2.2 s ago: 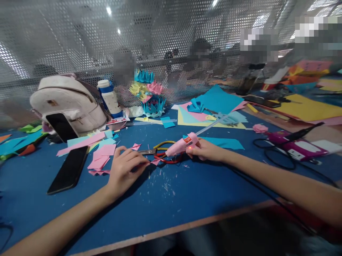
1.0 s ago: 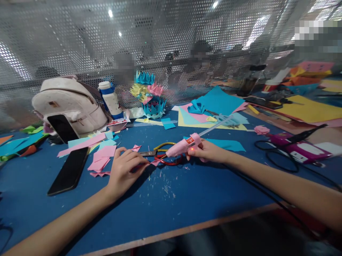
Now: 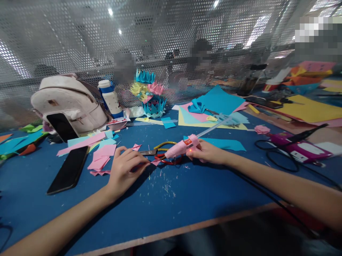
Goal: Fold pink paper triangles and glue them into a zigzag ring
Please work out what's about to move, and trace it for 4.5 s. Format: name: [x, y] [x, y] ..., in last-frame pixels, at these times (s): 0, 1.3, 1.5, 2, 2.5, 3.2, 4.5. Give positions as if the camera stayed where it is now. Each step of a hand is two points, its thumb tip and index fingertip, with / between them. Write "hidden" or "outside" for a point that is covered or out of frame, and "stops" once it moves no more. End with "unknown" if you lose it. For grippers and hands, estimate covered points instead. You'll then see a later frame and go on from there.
pink hot glue gun: [183, 146] [185, 144] [186, 139] [200, 122] [202, 125] stops
pink zigzag paper strip: [154, 163] [153, 161] [154, 162] [153, 162] [155, 164] [160, 177] [155, 162]
small folded pink paper triangle: [136, 147] [136, 147] [136, 147] [136, 147] [136, 147] [135, 147] [163, 157]
left hand: [149, 161]/[149, 164] [147, 159]/[147, 162] [148, 160]/[148, 162] [148, 160]/[148, 163] [150, 162]/[149, 165] [154, 172]/[154, 175] [150, 160]/[149, 164]
right hand: [184, 154]/[190, 158] [186, 151]/[191, 156] [187, 145]/[187, 151] [198, 128]/[201, 130] [215, 131]/[217, 130] [135, 147]/[136, 146] [165, 155]/[171, 155]

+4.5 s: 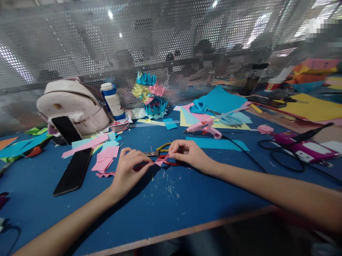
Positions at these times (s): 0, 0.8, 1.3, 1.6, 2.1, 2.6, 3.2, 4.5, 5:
pink zigzag paper strip: [158, 163] [158, 165] [158, 165] [158, 166] [160, 167] [161, 168] [162, 168] [120, 169] [120, 169]
small folded pink paper triangle: [166, 158] [165, 162] [163, 162] [165, 163] [165, 166] [166, 167] stops
left hand: [153, 161]/[152, 165] [153, 162]/[151, 167] [152, 162]/[152, 167] [151, 163]/[150, 167] [162, 168]/[159, 165] [164, 168]/[158, 167] [162, 164]/[159, 169] stops
right hand: [168, 156]/[174, 156] [166, 159]/[169, 160] [166, 160]/[168, 161] [167, 160]/[169, 161] [167, 164]/[169, 165] [166, 165]/[168, 166] [166, 167]/[167, 167] stops

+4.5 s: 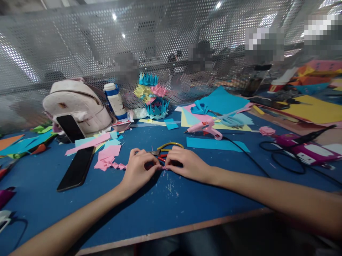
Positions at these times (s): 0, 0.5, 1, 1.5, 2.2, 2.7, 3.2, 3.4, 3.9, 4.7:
pink zigzag paper strip: [122, 166] [122, 167] [121, 170] [121, 171] [121, 180] [128, 181] [127, 182] stops
scissors with red and yellow handles: [159, 152] [159, 152] [159, 152] [159, 152] [159, 152] [159, 152] [152, 152] [149, 157] [147, 159] [148, 156]
left hand: [159, 163]/[158, 168] [161, 164]/[159, 168] [163, 165]/[161, 169] [163, 167]/[160, 170] [164, 176]/[164, 174] [168, 189]/[169, 176] stops
right hand: [166, 167]/[168, 168] [166, 167]/[168, 168] [165, 168]/[167, 168] [167, 168]/[168, 167] [172, 168]/[171, 165] [173, 156]/[173, 151] [166, 153]/[169, 149] [163, 158]/[165, 153] [161, 157]/[155, 151] [162, 154]/[155, 149]

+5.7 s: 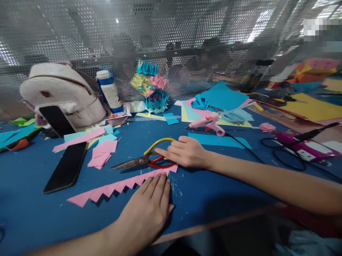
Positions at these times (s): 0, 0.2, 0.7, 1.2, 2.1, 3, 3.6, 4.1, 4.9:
pink zigzag paper strip: [126, 184] [126, 184] [152, 174] [158, 170] [155, 174] [132, 175] [139, 182] [136, 187] [131, 190]
scissors with red and yellow handles: [146, 160] [145, 160] [152, 142] [154, 144] [159, 143] stops
left hand: [173, 201]/[171, 182] [173, 199]/[170, 181] [152, 163]/[149, 166] [157, 174]/[151, 176] [163, 165]/[167, 152] [182, 129]/[187, 136] [170, 126]/[175, 129] [178, 158]/[183, 165] [172, 134]/[177, 135]
right hand: [166, 152]/[156, 148] [165, 152]/[155, 147] [166, 143]/[161, 137] [167, 152]/[159, 151] [170, 135]/[172, 137] [171, 146]/[170, 146] [173, 136]/[177, 138] [176, 135]/[179, 138] [178, 128]/[179, 131]

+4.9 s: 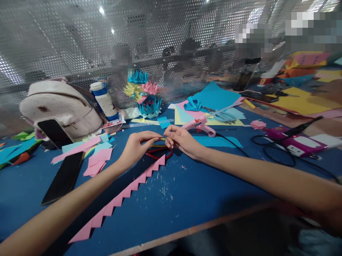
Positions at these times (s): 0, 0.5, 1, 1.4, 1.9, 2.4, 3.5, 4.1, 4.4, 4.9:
left hand: [159, 138]/[165, 139] [160, 146]/[163, 146] [160, 136]/[159, 138] [162, 135]/[161, 137] [161, 138]/[161, 139] [161, 138]/[159, 139] [152, 136]/[149, 135] [153, 137]/[151, 136] [153, 133]/[152, 136] [154, 135]/[154, 133]
right hand: [164, 133]/[167, 135] [164, 133]/[162, 140] [162, 139]/[160, 137] [160, 142]/[162, 139] [161, 141]/[157, 128] [163, 149]/[152, 130] [162, 144]/[153, 134] [165, 146]/[153, 151] [167, 151]/[153, 157] [168, 147]/[156, 154]

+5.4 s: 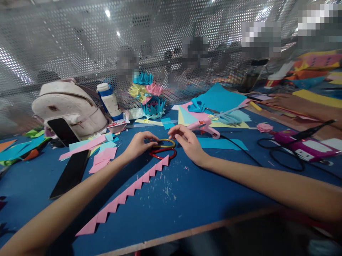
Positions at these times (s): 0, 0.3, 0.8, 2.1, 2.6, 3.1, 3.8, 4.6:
pink zigzag paper strip: [126, 193] [126, 193] [126, 193] [126, 193] [164, 163] [136, 168] [151, 144] [134, 144]
left hand: [159, 143]/[161, 141] [170, 143]/[170, 142] [160, 135]/[153, 146] unknown
right hand: [174, 134]/[170, 134] [174, 134]/[170, 135] [174, 138]/[169, 136] [173, 140]/[168, 140] [160, 165]/[160, 163] [163, 148]/[164, 148] [167, 140]/[161, 139] [160, 157]/[160, 161]

